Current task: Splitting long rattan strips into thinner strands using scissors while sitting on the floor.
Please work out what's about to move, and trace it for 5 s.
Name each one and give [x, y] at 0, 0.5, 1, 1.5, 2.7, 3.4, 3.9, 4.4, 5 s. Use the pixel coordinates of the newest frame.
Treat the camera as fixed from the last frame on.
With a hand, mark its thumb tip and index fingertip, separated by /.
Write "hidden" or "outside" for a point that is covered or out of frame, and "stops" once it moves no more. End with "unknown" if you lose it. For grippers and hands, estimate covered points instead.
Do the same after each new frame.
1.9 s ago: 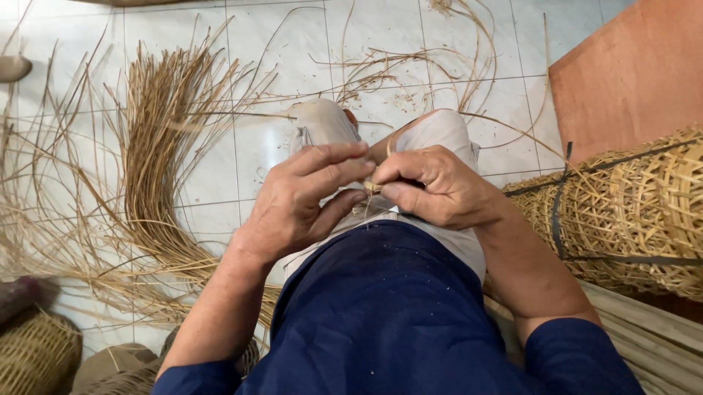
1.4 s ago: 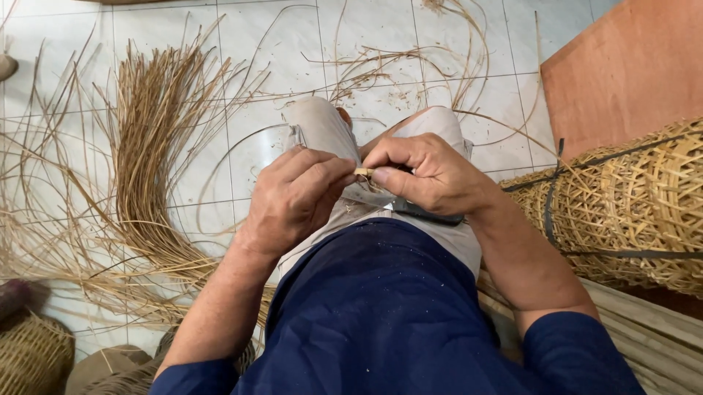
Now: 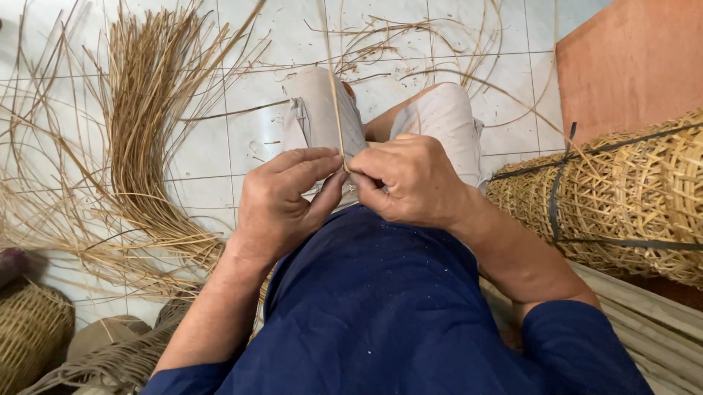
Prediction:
long pale rattan strip: [346, 165] [351, 167] [360, 178] [342, 161] [346, 142] [346, 147] [353, 154] [355, 163] [330, 165]
black-handled knife: [396, 185] [396, 185] [396, 185] [396, 185] [362, 165] [368, 169] [372, 171] [369, 175] [334, 176]
left hand: [345, 171]/[344, 164] [350, 176]/[351, 175] [346, 185]/[351, 174] [338, 169]/[339, 162] [338, 151]/[342, 143] [340, 155]/[345, 148] [347, 164]/[350, 155] [349, 172]/[351, 165] [316, 169]/[323, 163]
right hand: [345, 170]/[358, 182] [354, 177]/[374, 189] [368, 177]/[365, 190] [392, 160]/[393, 134] [395, 182]/[369, 170] [393, 181]/[365, 175] [396, 183]/[370, 182] [387, 182]/[363, 183] [374, 174]/[363, 144]

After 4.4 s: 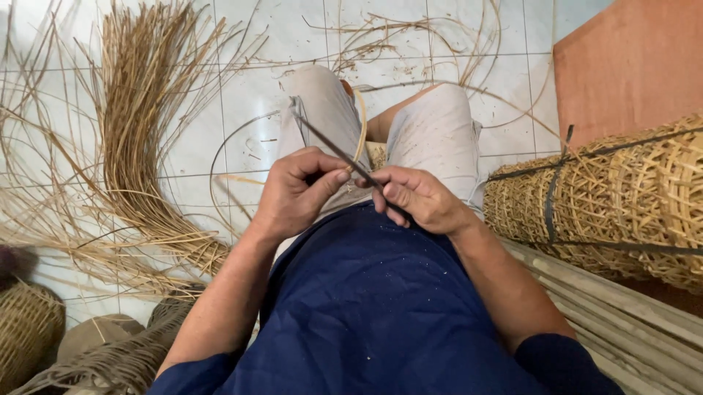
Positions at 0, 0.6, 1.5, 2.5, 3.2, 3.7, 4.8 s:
long pale rattan strip: [354, 165] [329, 168] [339, 178] [337, 190] [336, 196] [335, 187] [368, 189]
black-handled knife: [368, 178] [342, 185] stops
left hand: [348, 174]/[350, 167] [315, 171]/[322, 165] [337, 187]/[332, 171] [335, 194]/[336, 201] [336, 203]/[338, 195] [327, 186]/[329, 190] [361, 198]/[368, 193]
right hand: [386, 185]/[362, 185] [373, 177]/[362, 146] [343, 183]/[359, 190] [343, 201]/[363, 209] [340, 198]/[344, 213] [339, 194]/[339, 201] [368, 197]/[370, 217]

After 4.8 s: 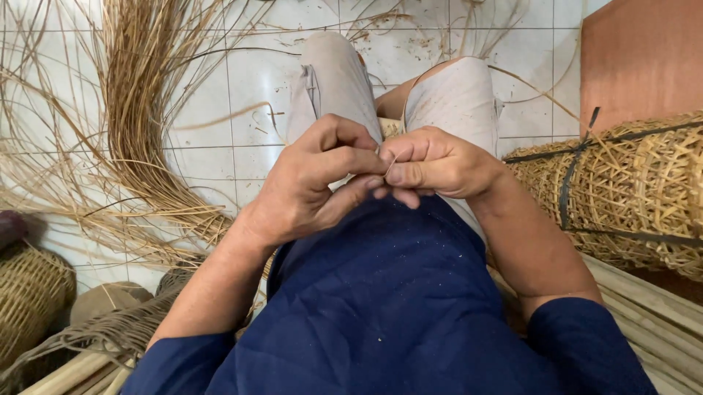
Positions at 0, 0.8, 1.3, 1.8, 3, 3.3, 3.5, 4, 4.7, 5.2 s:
long pale rattan strip: [386, 167] [356, 171] [370, 156] [350, 147] [352, 128] [360, 124] [369, 107] [359, 108] [350, 128] [337, 136]
left hand: [379, 177]/[386, 172] [320, 141]/[331, 144] [365, 159]/[364, 155] [316, 115]/[326, 126] [309, 88]/[320, 101] [321, 106]/[325, 97] [344, 114]/[343, 111] [338, 88]/[347, 103] [343, 117]/[342, 108] [285, 97]/[309, 107]
right hand: [384, 176]/[385, 197] [372, 177]/[367, 197] [369, 166]/[372, 162] [370, 145]/[361, 156] [375, 133]/[370, 136] [391, 121]/[386, 124] [402, 110]/[398, 110] [361, 119]/[361, 110] [357, 141]/[364, 136] [358, 146]/[369, 148]

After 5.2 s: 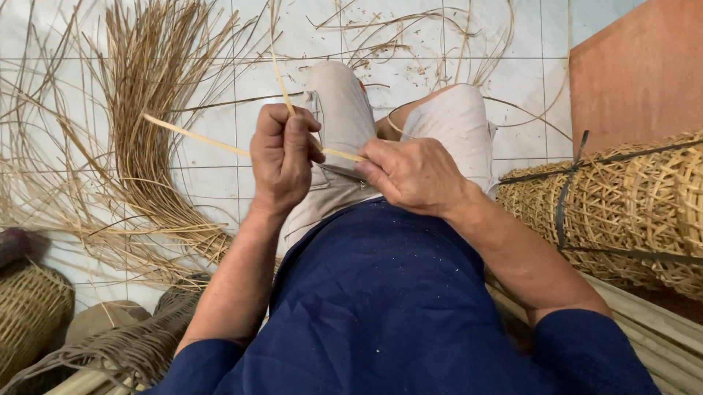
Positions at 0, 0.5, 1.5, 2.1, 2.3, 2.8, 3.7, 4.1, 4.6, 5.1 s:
long pale rattan strip: [341, 155] [343, 149] [350, 161] [345, 165] [350, 168] [347, 154] [333, 165] [339, 158] [336, 158] [343, 142]
left hand: [294, 118]/[315, 128] [352, 157]/[344, 148] [345, 157]/[339, 161] [313, 139]/[319, 146] [322, 146]/[324, 151] [351, 150]/[340, 153] [310, 135]/[317, 144] [332, 148]/[333, 157] [276, 133]/[285, 146] [341, 138]/[339, 150]
right hand: [360, 164]/[370, 166] [354, 163]/[360, 163] [363, 168]/[375, 166] [361, 173]/[362, 169] [365, 173]/[367, 170] [353, 165]/[350, 151] [343, 175]/[341, 157] [345, 164]/[362, 169] [369, 163]/[370, 162] [351, 153]/[361, 157]

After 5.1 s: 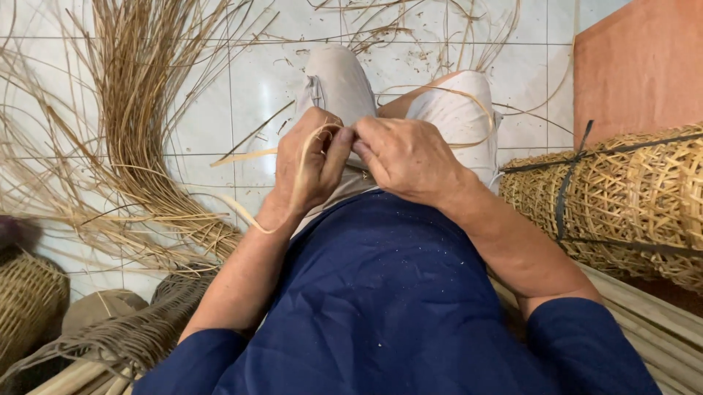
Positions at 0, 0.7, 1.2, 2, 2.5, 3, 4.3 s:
long pale rattan strip: [347, 131] [343, 150] [344, 153] [345, 139] [346, 150] [340, 157] [342, 160]
left hand: [346, 127]/[342, 139] [299, 115]/[316, 127] [332, 139]/[323, 155] [345, 136]/[340, 142] [354, 158]/[349, 140] [316, 134]/[327, 143] [297, 125]/[312, 137]
right hand: [355, 142]/[365, 147] [350, 156]/[349, 152] [351, 155]/[360, 155] [350, 157]/[359, 155] [356, 161]/[362, 163] [352, 162]/[359, 163] [359, 166]/[366, 173]

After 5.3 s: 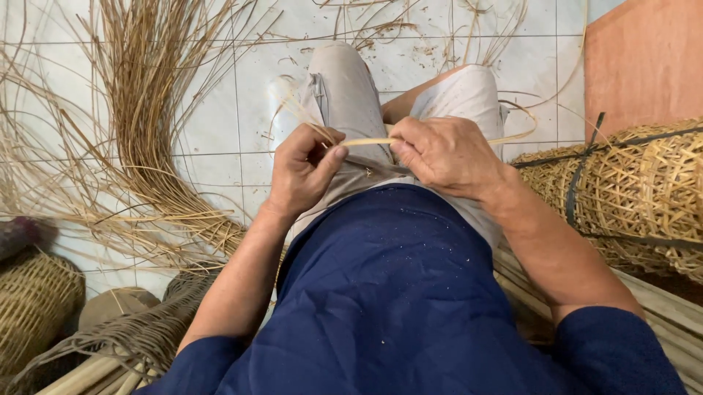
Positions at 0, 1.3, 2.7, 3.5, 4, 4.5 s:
long pale rattan strip: [366, 142] [347, 157] [363, 143] [374, 154] [375, 152] [367, 154]
left hand: [343, 149]/[340, 138] [316, 116]/[341, 124] [346, 107]/[364, 119] [358, 150]/[373, 134] [366, 146]/[381, 114] [329, 117]/[370, 121]
right hand: [392, 142]/[398, 140] [360, 157]/[367, 155] [369, 157]/[375, 151] [392, 150]/[385, 153] [371, 156]/[367, 146] [372, 159]/[371, 169]

